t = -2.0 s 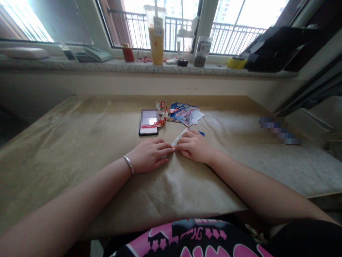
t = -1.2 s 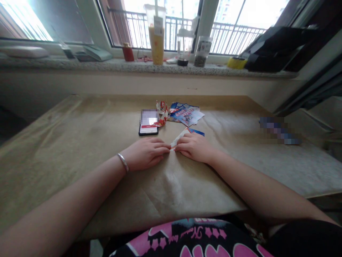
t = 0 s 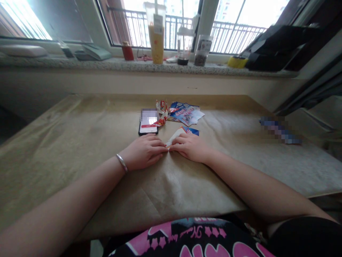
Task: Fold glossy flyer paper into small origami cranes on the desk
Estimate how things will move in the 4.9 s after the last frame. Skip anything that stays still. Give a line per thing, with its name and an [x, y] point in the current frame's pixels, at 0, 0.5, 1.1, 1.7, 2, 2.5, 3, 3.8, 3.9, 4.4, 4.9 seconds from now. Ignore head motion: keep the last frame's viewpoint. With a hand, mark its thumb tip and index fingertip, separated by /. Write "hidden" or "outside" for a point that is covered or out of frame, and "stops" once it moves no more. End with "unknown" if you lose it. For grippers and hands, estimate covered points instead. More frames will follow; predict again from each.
right hand: [174, 151]/[168, 150] [177, 149]/[172, 150] [181, 147]/[178, 149] [182, 146]/[180, 148] [186, 145]/[184, 148] [191, 144]/[189, 147] [197, 144]/[194, 147] [200, 144]/[198, 147] [199, 143]/[197, 145] [189, 144]/[184, 145] [186, 146]/[181, 148]

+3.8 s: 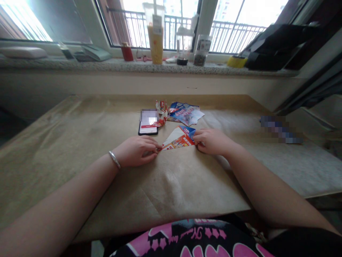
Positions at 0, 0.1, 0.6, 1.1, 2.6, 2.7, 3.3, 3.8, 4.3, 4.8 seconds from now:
glossy square of flyer paper: [180, 138] [180, 138] [179, 138] [178, 137] [176, 143] [176, 143] [172, 150] stops
left hand: [156, 155]/[159, 156] [156, 155]/[158, 156] [159, 153]/[165, 152] [163, 156]/[169, 151] [161, 157]/[165, 162] [162, 155]/[167, 159] [164, 156]/[171, 144] [167, 156]/[172, 143] [167, 157]/[171, 139] [163, 152]/[170, 132]
right hand: [199, 145]/[197, 147] [199, 144]/[197, 145] [189, 145]/[183, 146] [186, 146]/[180, 148] [187, 145]/[185, 139] [186, 145]/[184, 139] [182, 145]/[176, 140] [186, 139]/[184, 145] [185, 150]/[177, 145] [184, 152]/[177, 145]

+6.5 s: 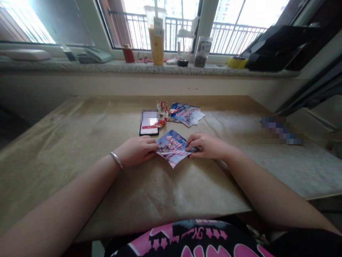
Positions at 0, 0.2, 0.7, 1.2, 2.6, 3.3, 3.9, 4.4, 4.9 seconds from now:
glossy square of flyer paper: [173, 148] [173, 143] [172, 139] [172, 140] [174, 141] [173, 142] [172, 143] [172, 144] [169, 143]
left hand: [157, 153]/[155, 153] [156, 149]/[151, 151] [159, 145]/[154, 145] [161, 147]/[154, 143] [154, 148]/[154, 143] [153, 143]/[157, 147] [160, 155]/[167, 153] [159, 156]/[163, 157] [163, 160]/[169, 158]
right hand: [190, 157]/[186, 153] [191, 150]/[192, 153] [181, 145]/[187, 143] [180, 148]/[186, 141] [191, 145]/[191, 144] [192, 150]/[189, 151] [190, 153]/[183, 152] [188, 153]/[186, 155] [186, 153]/[183, 156]

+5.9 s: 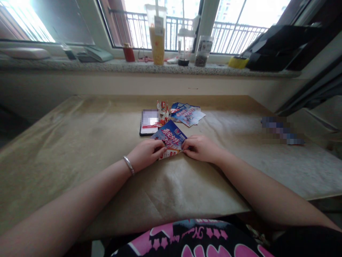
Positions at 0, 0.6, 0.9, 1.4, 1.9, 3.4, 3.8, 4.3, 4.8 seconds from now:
left hand: [166, 149]/[162, 154] [164, 148]/[160, 150] [163, 147]/[159, 149] [163, 146]/[158, 149] [160, 149]/[163, 151] [168, 154]/[170, 152] [168, 154]/[171, 150] [168, 154]/[172, 150] [169, 156]/[175, 151]
right hand: [185, 152]/[185, 152] [184, 150]/[180, 151] [182, 150]/[179, 150] [182, 150]/[178, 149] [182, 149]/[175, 149] [182, 149]/[180, 149] stops

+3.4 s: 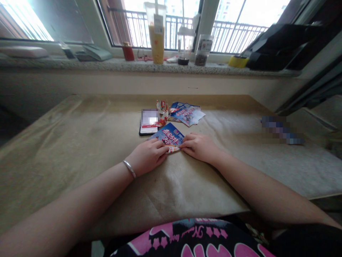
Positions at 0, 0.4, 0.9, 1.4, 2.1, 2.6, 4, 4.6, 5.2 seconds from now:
left hand: [168, 154]/[170, 152] [168, 154]/[172, 150] [168, 154]/[172, 150] [169, 156]/[175, 151] [169, 157]/[175, 151] [169, 157]/[175, 152] [169, 156]/[176, 151] stops
right hand: [182, 149]/[180, 149] [182, 149]/[180, 150] [184, 149]/[182, 150] [185, 150]/[181, 151] [182, 152]/[181, 153] [189, 149]/[188, 152] [201, 146]/[198, 150] [190, 149]/[185, 150] [183, 151]/[182, 154]

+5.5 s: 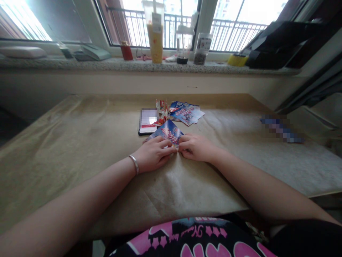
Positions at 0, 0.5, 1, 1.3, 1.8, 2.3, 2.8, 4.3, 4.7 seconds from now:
glossy square of flyer paper: [169, 137] [169, 138] [169, 139] [169, 139] [169, 140] [169, 140] [169, 141] [177, 142] [180, 146]
left hand: [171, 155]/[177, 151] [166, 155]/[173, 154] [161, 154]/[169, 157] [157, 154]/[168, 157] [155, 154]/[162, 161] [153, 154]/[159, 162] [150, 157]/[155, 164] [163, 155]/[172, 150] [163, 153]/[174, 158]
right hand: [182, 150]/[180, 153] [183, 151]/[180, 153] [183, 151]/[180, 153] [183, 151]/[181, 153] [184, 151]/[181, 153] [184, 151]/[181, 154] [185, 151]/[182, 153] [192, 139]/[186, 134] [188, 140]/[182, 133]

